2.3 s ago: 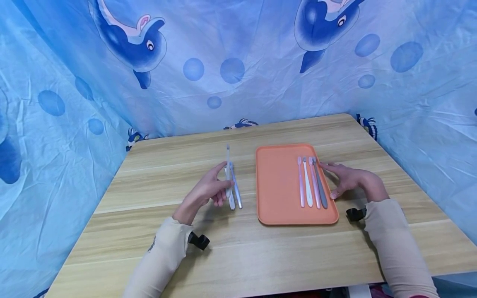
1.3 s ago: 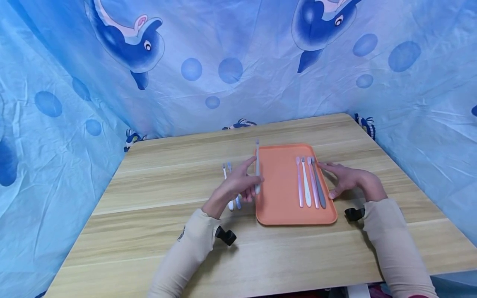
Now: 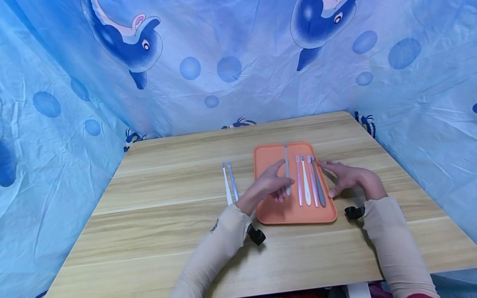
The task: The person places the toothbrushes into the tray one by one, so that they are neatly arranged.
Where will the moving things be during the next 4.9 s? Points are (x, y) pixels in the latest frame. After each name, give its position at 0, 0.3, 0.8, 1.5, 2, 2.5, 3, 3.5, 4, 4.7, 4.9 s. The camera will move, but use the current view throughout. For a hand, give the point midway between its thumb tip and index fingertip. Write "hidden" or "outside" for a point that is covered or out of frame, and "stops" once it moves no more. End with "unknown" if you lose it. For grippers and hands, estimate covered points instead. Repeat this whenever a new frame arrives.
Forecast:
light gray toothbrush: (287, 169) (290, 171) (292, 174) (293, 179) stops
left hand: (287, 171) (290, 172) (291, 176) (292, 181) (294, 182) (294, 182) (287, 167) (279, 160) (254, 153) (227, 159) (224, 163)

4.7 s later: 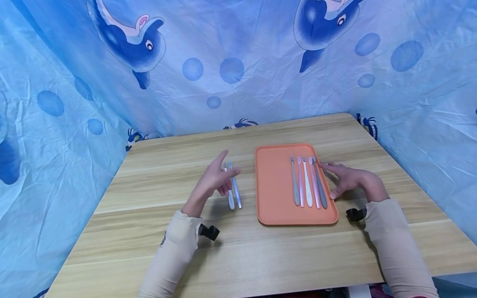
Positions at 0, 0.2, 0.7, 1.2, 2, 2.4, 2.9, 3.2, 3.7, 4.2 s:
white toothbrush: (229, 188) (229, 188) (229, 188) (229, 188) (229, 187) (228, 187) (227, 187) (227, 187) (225, 186) (222, 178)
left hand: (229, 159) (226, 163) (224, 173) (225, 184) (227, 188) (225, 188) (225, 188) (224, 188) (222, 186) (220, 179)

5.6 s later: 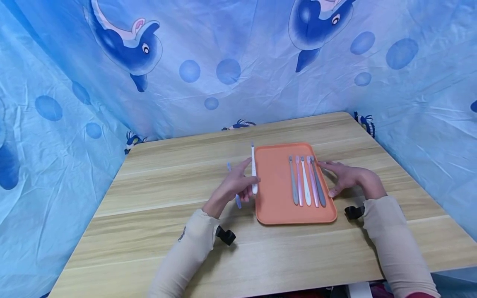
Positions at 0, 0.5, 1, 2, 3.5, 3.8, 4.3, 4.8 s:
white toothbrush: (254, 168) (269, 171) (280, 173) (286, 179) stops
left hand: (253, 169) (268, 172) (278, 174) (285, 181) (279, 163) (263, 149) (235, 152) (220, 161)

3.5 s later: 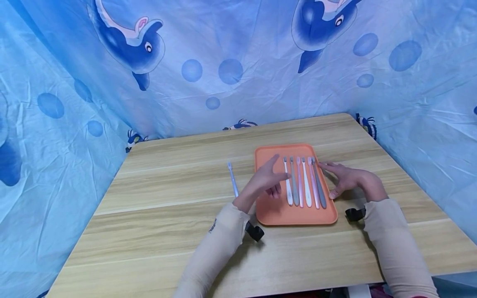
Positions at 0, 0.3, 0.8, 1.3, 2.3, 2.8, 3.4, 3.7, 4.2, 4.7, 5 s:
left hand: (281, 164) (265, 150) (237, 152) (222, 161) (228, 180) (233, 185) (237, 191) (236, 190) (236, 192) (234, 187) (233, 185)

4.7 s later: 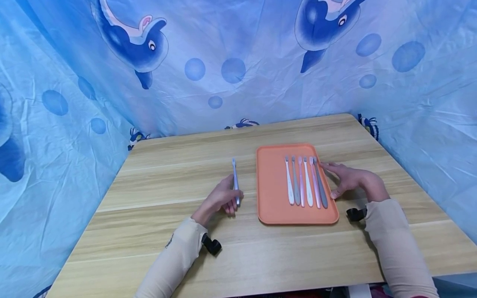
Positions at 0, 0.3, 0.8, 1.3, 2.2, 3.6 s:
light blue toothbrush: (236, 182) (235, 180) (236, 180) (237, 175) (274, 172) (279, 178)
left hand: (235, 186) (234, 184) (234, 183) (236, 178) (273, 175) (278, 181)

